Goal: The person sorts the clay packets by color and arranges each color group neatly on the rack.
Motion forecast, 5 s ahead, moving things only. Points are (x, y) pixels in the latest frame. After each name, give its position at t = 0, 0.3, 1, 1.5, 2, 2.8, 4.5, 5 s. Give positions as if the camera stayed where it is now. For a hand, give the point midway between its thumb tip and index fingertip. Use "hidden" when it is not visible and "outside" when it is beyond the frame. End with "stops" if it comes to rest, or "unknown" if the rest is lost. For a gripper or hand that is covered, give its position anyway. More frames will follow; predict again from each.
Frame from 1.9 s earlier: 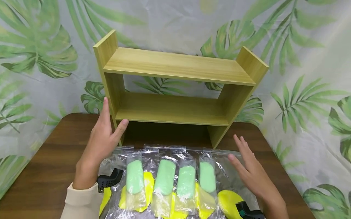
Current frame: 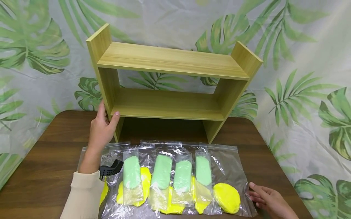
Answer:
bag of round yellow clay: (227, 195) (226, 195) (227, 194) (229, 194) (229, 194) (239, 188) hidden (289, 123)
right hand: (252, 186) (247, 191) (247, 185) (239, 189) (240, 188) (253, 181) unknown

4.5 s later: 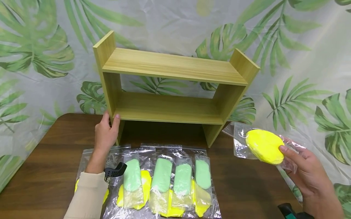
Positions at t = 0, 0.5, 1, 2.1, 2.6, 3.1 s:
bag of round yellow clay: hidden (283, 125) (301, 102) hidden hidden hidden

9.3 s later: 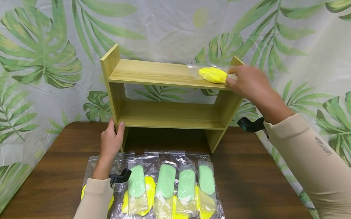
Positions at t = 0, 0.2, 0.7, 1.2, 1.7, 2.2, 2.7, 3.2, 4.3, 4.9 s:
right hand: (229, 76) (231, 75) (241, 81) (244, 106) (234, 135) (225, 157) (224, 178) (222, 189) (216, 192) (215, 190)

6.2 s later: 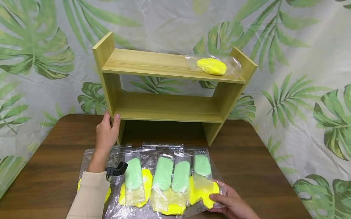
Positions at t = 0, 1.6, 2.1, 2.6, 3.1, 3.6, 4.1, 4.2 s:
bag of irregular flat yellow clay: (203, 190) hidden (232, 155) (234, 134) (236, 111) (248, 75) (244, 32) (243, 21)

